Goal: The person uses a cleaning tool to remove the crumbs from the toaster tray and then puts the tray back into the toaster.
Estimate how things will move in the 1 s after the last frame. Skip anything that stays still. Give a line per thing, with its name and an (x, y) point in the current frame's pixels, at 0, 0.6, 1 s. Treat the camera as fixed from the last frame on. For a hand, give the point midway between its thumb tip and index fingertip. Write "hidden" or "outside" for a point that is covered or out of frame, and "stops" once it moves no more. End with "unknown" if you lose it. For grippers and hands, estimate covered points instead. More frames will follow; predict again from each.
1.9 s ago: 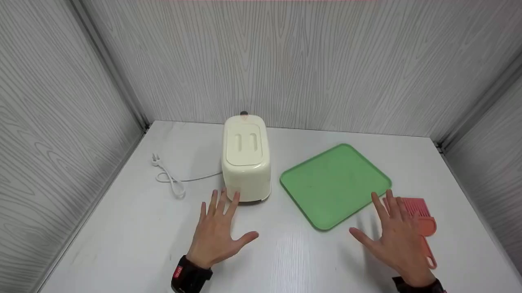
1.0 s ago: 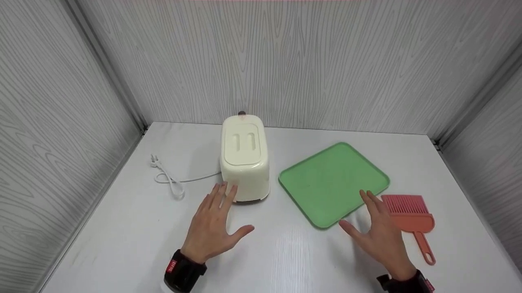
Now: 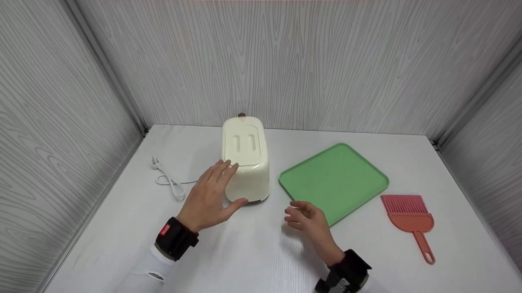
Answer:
left hand: (239, 178) (244, 167) (247, 166)
right hand: (286, 202) (267, 199) (258, 198)

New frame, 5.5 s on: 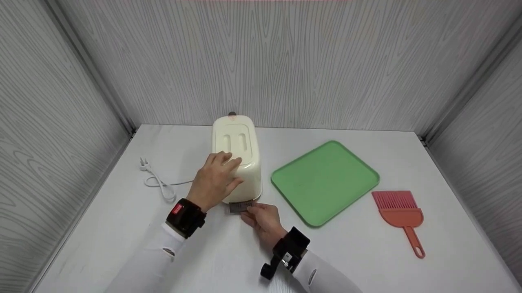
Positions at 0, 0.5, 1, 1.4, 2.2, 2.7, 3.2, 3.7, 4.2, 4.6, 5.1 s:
metal crumb tray with gray handle: hidden (241, 209) (241, 210) (242, 211) (242, 213) (242, 216) (243, 218) (243, 219) (244, 221) (244, 224) (245, 226)

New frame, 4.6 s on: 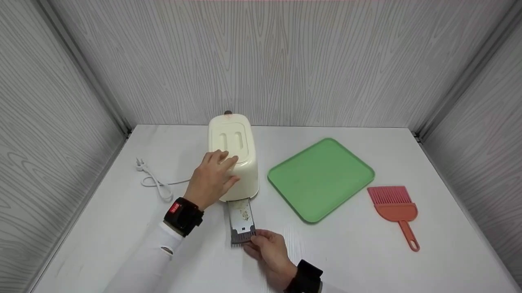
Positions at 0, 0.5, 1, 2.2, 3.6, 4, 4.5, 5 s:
metal crumb tray with gray handle: (241, 221) (243, 224) (243, 226) (247, 230) (266, 223) (277, 213) (294, 198) (306, 188)
right hand: (249, 231) (251, 235) (251, 240) (256, 248) (277, 243) (288, 233) (303, 219) (315, 208)

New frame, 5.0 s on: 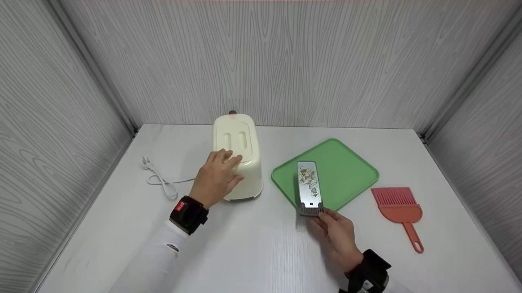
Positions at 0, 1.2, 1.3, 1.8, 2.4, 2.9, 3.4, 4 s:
metal crumb tray with gray handle: (309, 188) (318, 179) (317, 180) (316, 177) (312, 175) (310, 175) stops
left hand: (239, 163) (267, 177) (274, 182) (294, 189) (303, 190) (301, 190) (296, 191) (296, 191)
right hand: (318, 208) (325, 198) (325, 197) (322, 194) (317, 194) (319, 194) (341, 190) (379, 197)

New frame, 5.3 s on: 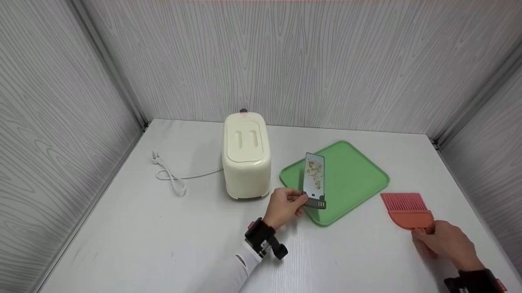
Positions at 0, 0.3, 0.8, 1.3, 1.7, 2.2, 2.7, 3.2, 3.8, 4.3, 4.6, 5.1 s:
metal crumb tray with gray handle: (314, 180) (315, 180) (315, 181) (314, 181) (315, 182) (314, 184) (313, 186) (310, 188) (308, 193) (311, 189) stops
orange hand brush with pink bristles: (410, 216) (413, 215) (414, 208) (414, 204) (406, 191) (386, 177) (364, 172) (343, 178) (337, 185) (344, 177) (349, 173) (349, 173)
right hand: (416, 233) (419, 227) (422, 215) (424, 212) (416, 200) (399, 186) (376, 180) (356, 184) (350, 189) (358, 182) (363, 179) (365, 181)

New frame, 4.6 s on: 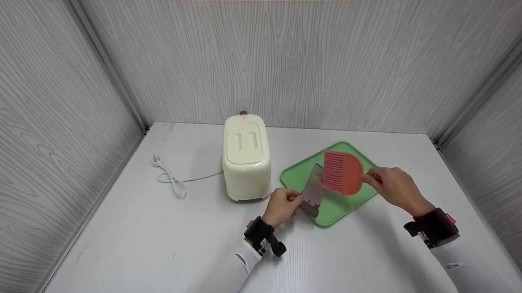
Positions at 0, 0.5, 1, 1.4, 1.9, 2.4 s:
orange hand brush with pink bristles: (347, 173) (347, 174) (339, 189) (339, 189) (346, 182) (350, 175)
right hand: (363, 180) (364, 181) (354, 193) (355, 193) (362, 188) (366, 182)

